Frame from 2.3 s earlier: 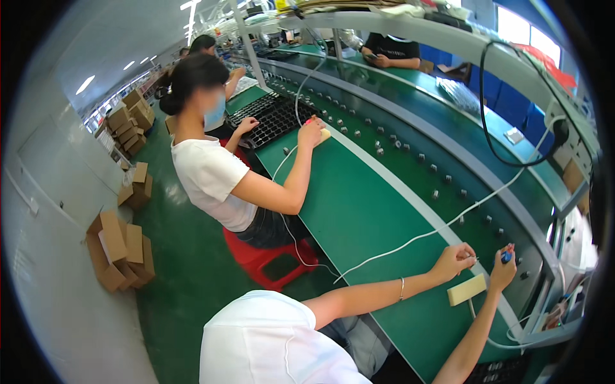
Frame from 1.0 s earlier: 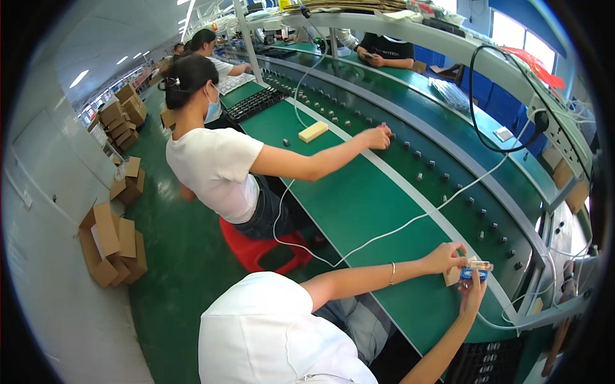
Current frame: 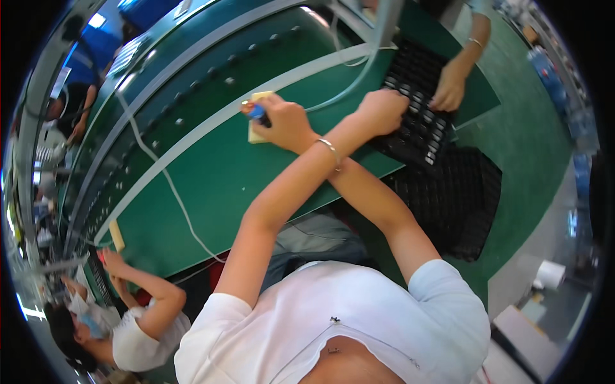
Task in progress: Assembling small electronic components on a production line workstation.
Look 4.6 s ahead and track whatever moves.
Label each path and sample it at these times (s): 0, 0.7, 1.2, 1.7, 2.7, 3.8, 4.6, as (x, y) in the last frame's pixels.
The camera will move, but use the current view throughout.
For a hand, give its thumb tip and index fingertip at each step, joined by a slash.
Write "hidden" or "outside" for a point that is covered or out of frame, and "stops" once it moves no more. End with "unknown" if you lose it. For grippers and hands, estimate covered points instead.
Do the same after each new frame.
blue handheld tester: (257, 112) (262, 110) (262, 111) (270, 107) (271, 104) (258, 71) (279, 98)
small gray pod component: hidden hidden (407, 139) (219, 116) (233, 116) (228, 123) (260, 112)
left hand: (398, 118)/(399, 112) (437, 153)/(438, 148) (398, 150)/(400, 130) (210, 118)/(220, 109) (228, 116)/(227, 113) (219, 121)/(220, 122) (254, 117)/(250, 116)
right hand: (258, 121)/(260, 104) (259, 123)/(263, 105) (255, 121)/(260, 105) (265, 117)/(271, 101) (265, 117)/(274, 103) (251, 85)/(253, 61) (267, 97)/(269, 92)

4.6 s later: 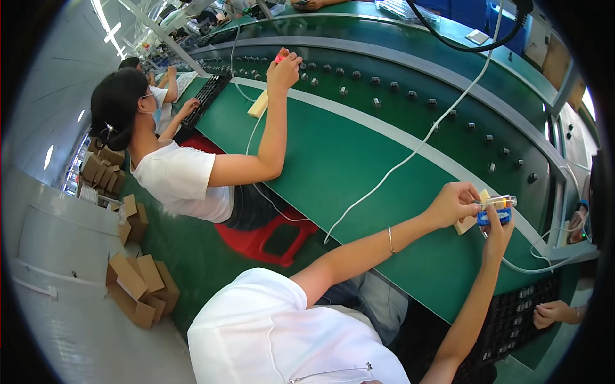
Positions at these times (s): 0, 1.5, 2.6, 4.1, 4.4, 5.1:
blue handheld tester: (494, 213) (488, 213) (483, 203) (498, 167) (488, 201) (486, 209)
small gray pod component: (480, 205) hidden hidden hidden (489, 168) (489, 168)
small gray pod component: hidden hidden hidden (464, 182) (473, 196) hidden
left hand: (477, 206)/(474, 200) (465, 173)/(466, 178) (486, 353)/(491, 348) (460, 182)/(460, 176) (468, 198)/(465, 191) (492, 251)/(492, 248)
right hand: (492, 204)/(493, 199) (480, 212)/(493, 205) (474, 207)/(486, 199) (485, 168)/(492, 166) (480, 198)/(482, 193) (476, 214)/(490, 202)

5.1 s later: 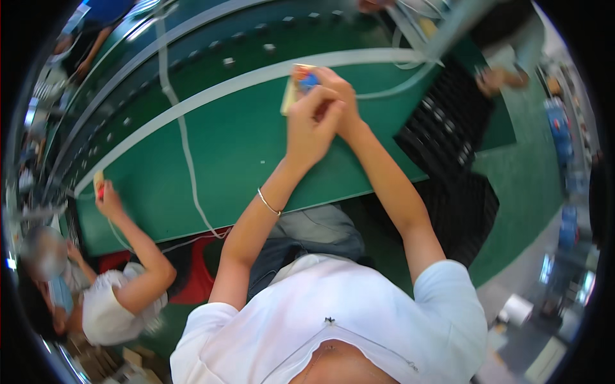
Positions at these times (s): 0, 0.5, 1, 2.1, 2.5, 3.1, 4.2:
blue handheld tester: (307, 80) (298, 80) (305, 82) (288, 31) (299, 62) (322, 75) (304, 81)
small gray pod component: hidden hidden (479, 163) (256, 73) (278, 73) hidden hidden
left hand: (342, 105)/(340, 103) (461, 153)/(462, 148) (474, 167)/(472, 156) (253, 76)/(253, 71) (278, 80)/(274, 72) (324, 88)/(317, 83) (424, 128)/(421, 116)
right hand: (300, 92)/(305, 70) (290, 93)/(298, 75) (295, 91)/(303, 74) (279, 42)/(288, 28) (288, 65)/(289, 61) (308, 88)/(314, 72) (299, 88)/(307, 72)

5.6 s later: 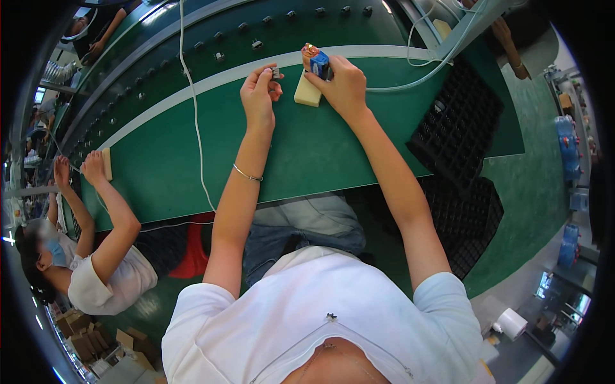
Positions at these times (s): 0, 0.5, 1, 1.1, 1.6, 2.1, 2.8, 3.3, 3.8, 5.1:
blue handheld tester: (318, 63) (317, 66) (339, 53) (348, 52) (327, 68) (324, 66) (304, 18) (314, 47) (325, 65) (326, 68)
small gray pod component: hidden hidden (312, 65) (314, 62) hidden hidden hidden (242, 41) stops
small gray pod component: (276, 73) (273, 73) (270, 73) (269, 71) (269, 72) (269, 69) (262, 75) (275, 76) (292, 77) hidden
left hand: (266, 70)/(274, 66) (266, 70)/(269, 67) (261, 68)/(264, 71) (259, 68)/(263, 71) (257, 68)/(262, 71) (260, 66)/(263, 69) (253, 69)/(259, 71) (273, 68)/(274, 68) (297, 77)/(295, 79) (275, 70)/(284, 72)
right hand: (309, 75)/(323, 64) (308, 79)/(323, 66) (323, 62)/(331, 61) (331, 57)/(334, 58) (313, 78)/(327, 70) (313, 76)/(326, 68) (296, 27)/(306, 18) (295, 42)/(297, 43) (317, 56)/(315, 61) (314, 77)/(325, 62)

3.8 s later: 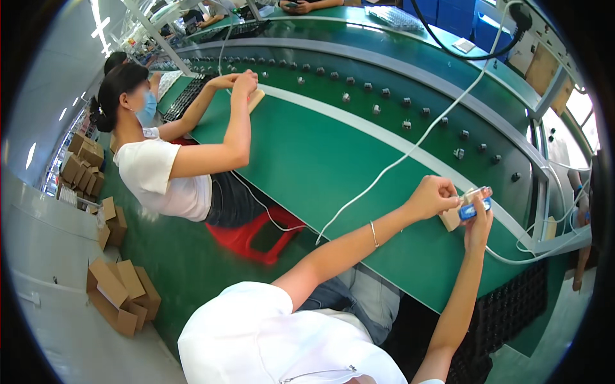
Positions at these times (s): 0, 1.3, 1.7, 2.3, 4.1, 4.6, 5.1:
blue handheld tester: (474, 204) (477, 209) (477, 210) (490, 159) (464, 264) stops
small gray pod component: (458, 201) hidden hidden hidden hidden (444, 152) (444, 152)
left hand: (458, 202)/(454, 201) (450, 183)/(452, 189) (450, 186)/(453, 192) (450, 207)/(441, 202) unknown
right hand: (476, 196)/(471, 196) (465, 209)/(477, 204) (465, 210)/(478, 204) (478, 160)/(486, 160) (505, 288)/(543, 281) unknown

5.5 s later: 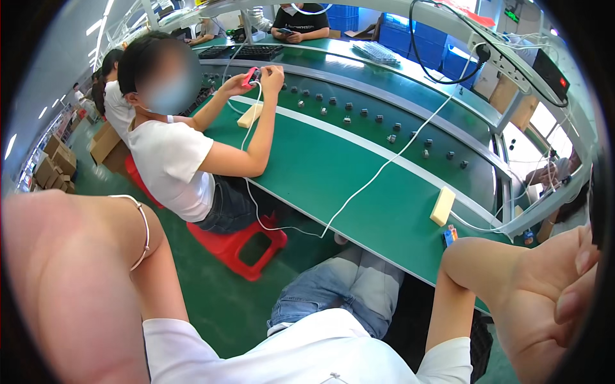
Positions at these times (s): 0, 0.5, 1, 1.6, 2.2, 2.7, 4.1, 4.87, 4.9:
blue handheld tester: (450, 236) (450, 236) (450, 236) (461, 227) (444, 191) (438, 185) (431, 189) stops
left hand: outside/(70, 295) outside/(117, 256) (409, 249)/(403, 248) (452, 208)/(453, 207) (440, 179)/(449, 187) (433, 172)/(444, 178) (432, 182)/(430, 180) stops
right hand: (537, 321)/(533, 276) (519, 269)/(533, 226) (452, 244)/(465, 238) (460, 228)/(458, 223) (444, 201)/(437, 196) (449, 195)/(443, 194) (430, 203)/(430, 206) stops

